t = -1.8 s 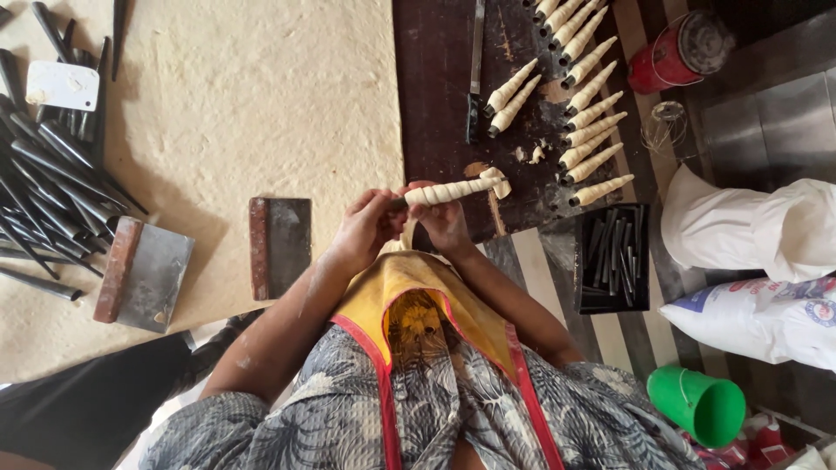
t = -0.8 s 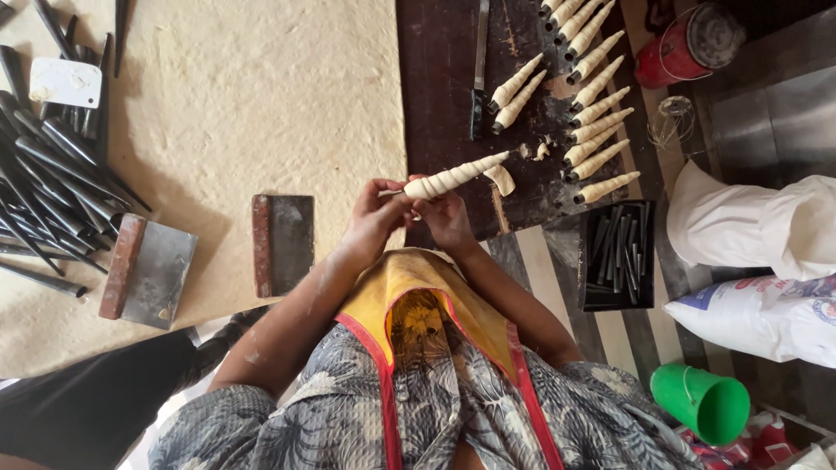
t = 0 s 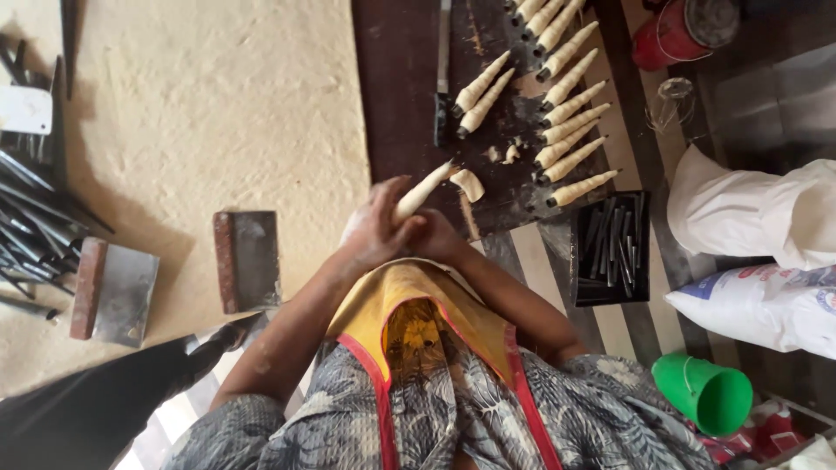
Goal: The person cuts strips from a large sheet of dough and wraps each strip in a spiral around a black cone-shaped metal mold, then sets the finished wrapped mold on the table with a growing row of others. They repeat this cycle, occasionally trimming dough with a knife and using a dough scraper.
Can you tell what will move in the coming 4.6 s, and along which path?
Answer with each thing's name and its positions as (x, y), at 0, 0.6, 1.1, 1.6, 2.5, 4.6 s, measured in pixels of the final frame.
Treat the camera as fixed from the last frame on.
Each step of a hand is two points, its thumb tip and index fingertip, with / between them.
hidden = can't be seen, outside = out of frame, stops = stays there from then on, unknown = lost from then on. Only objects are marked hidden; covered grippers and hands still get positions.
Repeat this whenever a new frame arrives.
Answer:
dough-wrapped cone mold: (422, 191) (390, 174) (428, 158) (441, 90) (502, 50) (502, 50)
dark dough scraper with wooden handle: (247, 260) (247, 260) (247, 260) (247, 260) (257, 254) outside
small dough scrap: (468, 184) (468, 184) (468, 184) (468, 184) (479, 190) (458, 139)
left hand: (420, 219)/(403, 179) (379, 197)/(371, 181) (425, 187)/(413, 159) (433, 112)/(428, 101) (249, 277)/(221, 267) (345, 62)/(331, 5)
right hand: (397, 231)/(391, 220) (400, 230)/(395, 214) (418, 201)/(417, 196) (469, 184)/(471, 172) (490, 193)/(492, 181) unknown

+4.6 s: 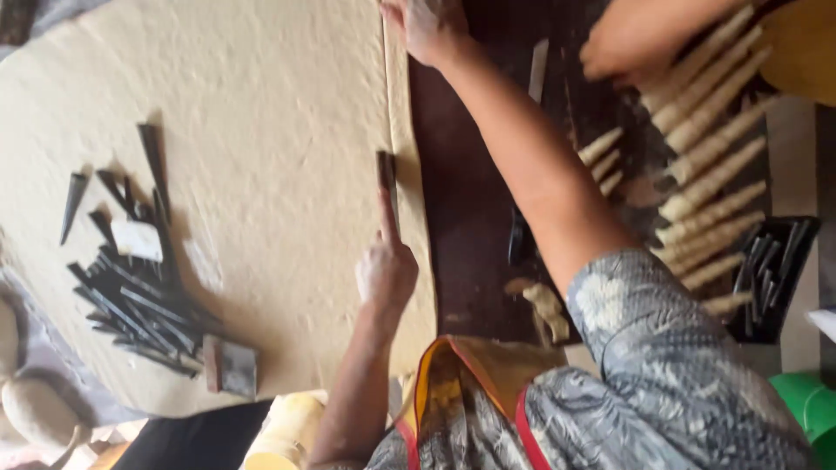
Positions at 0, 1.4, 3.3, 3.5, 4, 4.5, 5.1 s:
dark dough scraper with wooden handle: (387, 183) outside outside (230, 78) (275, 375) outside outside
left hand: (397, 242)/(374, 188) (424, 459)/(402, 417) (338, 1)/outside (345, 175)/(312, 112) (362, 311)/(330, 260) (386, 414)/(358, 371) (389, 459)/(367, 417)

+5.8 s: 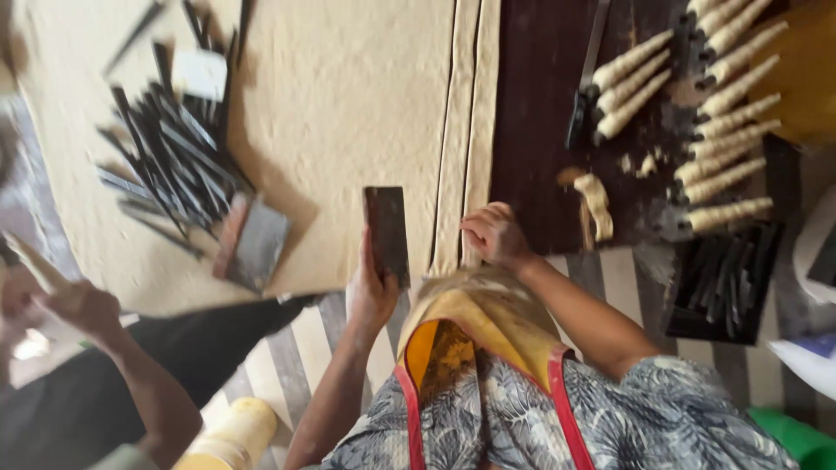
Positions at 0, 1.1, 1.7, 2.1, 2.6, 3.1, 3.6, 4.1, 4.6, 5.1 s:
dark dough scraper with wooden handle: (385, 235) (407, 15) (410, 147) (428, 220) (424, 270) (406, 294) (318, 247) stops
black cone mold: (244, 23) (244, 23) (244, 23) (244, 23) (244, 23) (244, 23) (244, 23) (192, 75) (239, 102) (401, 187)
long dough strip: (483, 117) (483, 117) (483, 117) (483, 117) (483, 117) (483, 117) (483, 117) (483, 117) (473, 101) (440, 181)
left hand: (384, 274)/(361, 228) (407, 83)/(399, 24) (411, 209)/(397, 154) (431, 276)/(416, 227) (425, 323)/(414, 276) (405, 323)/(375, 294) (281, 218)/(265, 210) outside (245, 66)/(234, 61) (421, 206)/(418, 197)

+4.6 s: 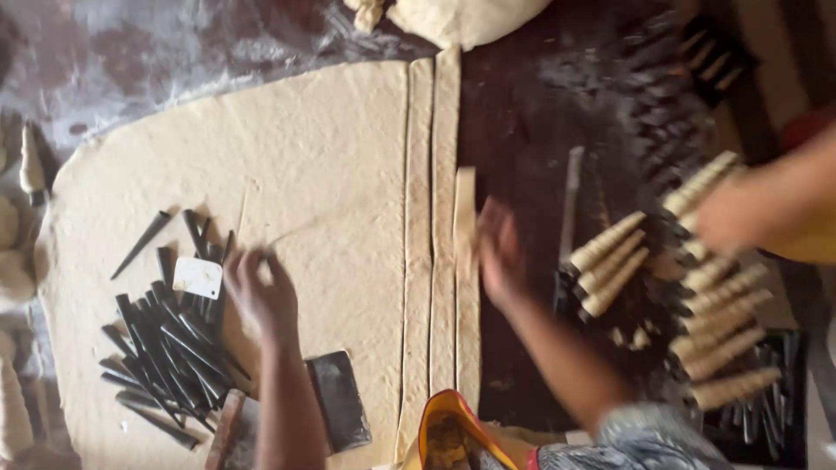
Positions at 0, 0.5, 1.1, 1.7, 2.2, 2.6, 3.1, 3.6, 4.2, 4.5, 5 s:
black cone mold: (257, 268) (406, 325) (425, 343) (434, 335) (446, 374) (448, 390) (436, 386) (435, 402) (438, 399) (444, 386) (451, 370)
long dough strip: (466, 235) (443, 308) (448, 306) (459, 311) (459, 303) (461, 299) (463, 301) (463, 296) (459, 294) stops
left hand: (267, 252)/(258, 251) (428, 352)/(424, 342) (443, 379)/(442, 375) (427, 388)/(435, 373) (424, 421)/(428, 399) (427, 430)/(430, 420) (409, 439)/(429, 426) (418, 437)/(438, 430) (427, 429)/(445, 418) (426, 427)/(434, 422) (428, 418)/(427, 416)
right hand: (485, 229)/(489, 206) (471, 367)/(470, 341) (442, 400)/(437, 389) (469, 375)/(460, 376) (468, 375)/(460, 364) (467, 390)/(461, 386) (463, 375)/(454, 367) (465, 374)/(452, 364) (467, 379)/(454, 359) (468, 381)/(453, 360) (462, 386)/(447, 362)

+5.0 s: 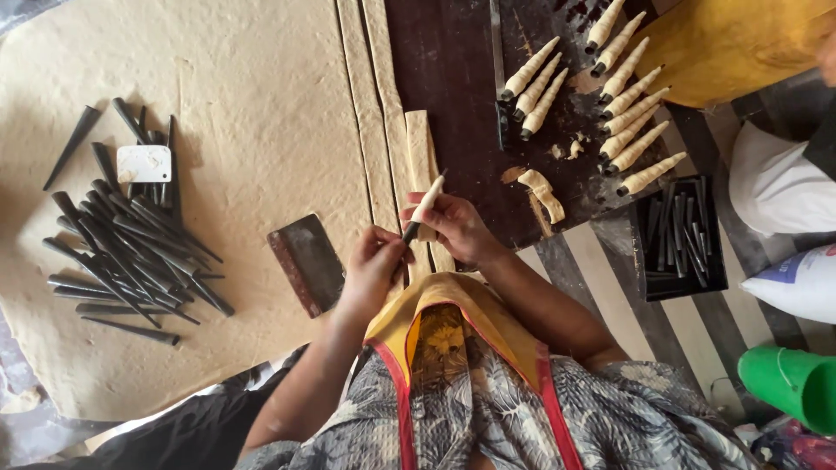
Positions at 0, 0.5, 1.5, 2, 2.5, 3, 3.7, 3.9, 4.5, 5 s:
black cone mold: (418, 219) (423, 205) (441, 213) (458, 211) (463, 206) (468, 202) (465, 193) (466, 191) (467, 174) (466, 188)
left hand: (396, 242)/(395, 241) (399, 234)/(399, 234) (396, 229)/(405, 233) (406, 229)/(409, 230) (407, 228)/(406, 228) (408, 222)/(409, 223) (409, 216)/(410, 212) (410, 218)/(407, 215) (416, 209)/(417, 209) (414, 211)/(409, 210)
right hand: (426, 212)/(411, 196) (430, 211)/(414, 205) (429, 222)/(421, 207) (437, 227)/(430, 209) (431, 224)/(426, 206) (433, 221)/(429, 201) (429, 220)/(423, 202) (426, 224)/(420, 203) (431, 216)/(424, 196) (432, 217)/(427, 198)

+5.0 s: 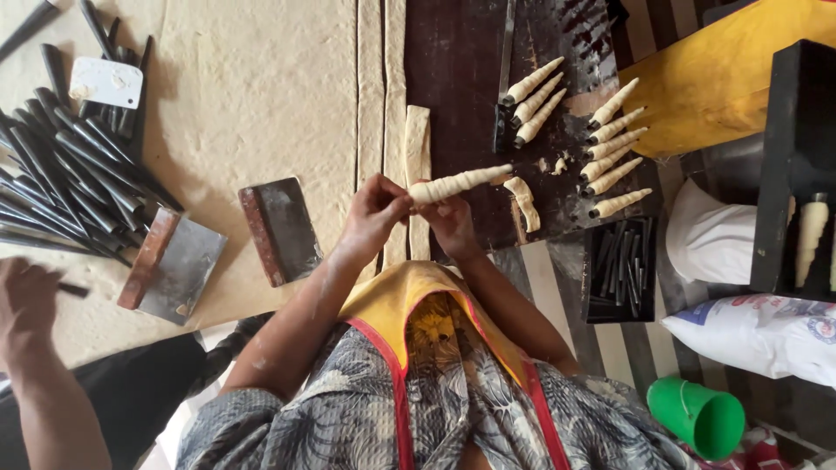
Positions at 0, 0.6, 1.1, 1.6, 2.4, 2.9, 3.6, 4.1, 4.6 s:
black cone mold: (456, 184) (435, 212) (390, 158) (512, 164) (555, 65) (559, 47) stops
long dough strip: (418, 154) (409, 160) (422, 163) (422, 163) (422, 163) (422, 163) (441, 152) (447, 158) (473, 156)
black cone mold: hidden hidden hidden hidden hidden hidden hidden (144, 150) (341, 191)
left hand: (408, 196)/(403, 193) (424, 227)/(415, 182) (395, 175)/(388, 162) (516, 185)/(511, 154) (555, 78)/(560, 52) (366, 184)/(360, 174) (190, 191)/(182, 189) (165, 177)/(154, 172) (289, 171)/(304, 167)
right hand: (423, 205)/(422, 185) (405, 223)/(401, 205) (401, 227)/(397, 215) (490, 196)/(485, 195) (549, 185)/(542, 177) (477, 185)/(474, 180) (445, 173)/(446, 160) (492, 152)/(483, 151) (535, 136)/(524, 131)

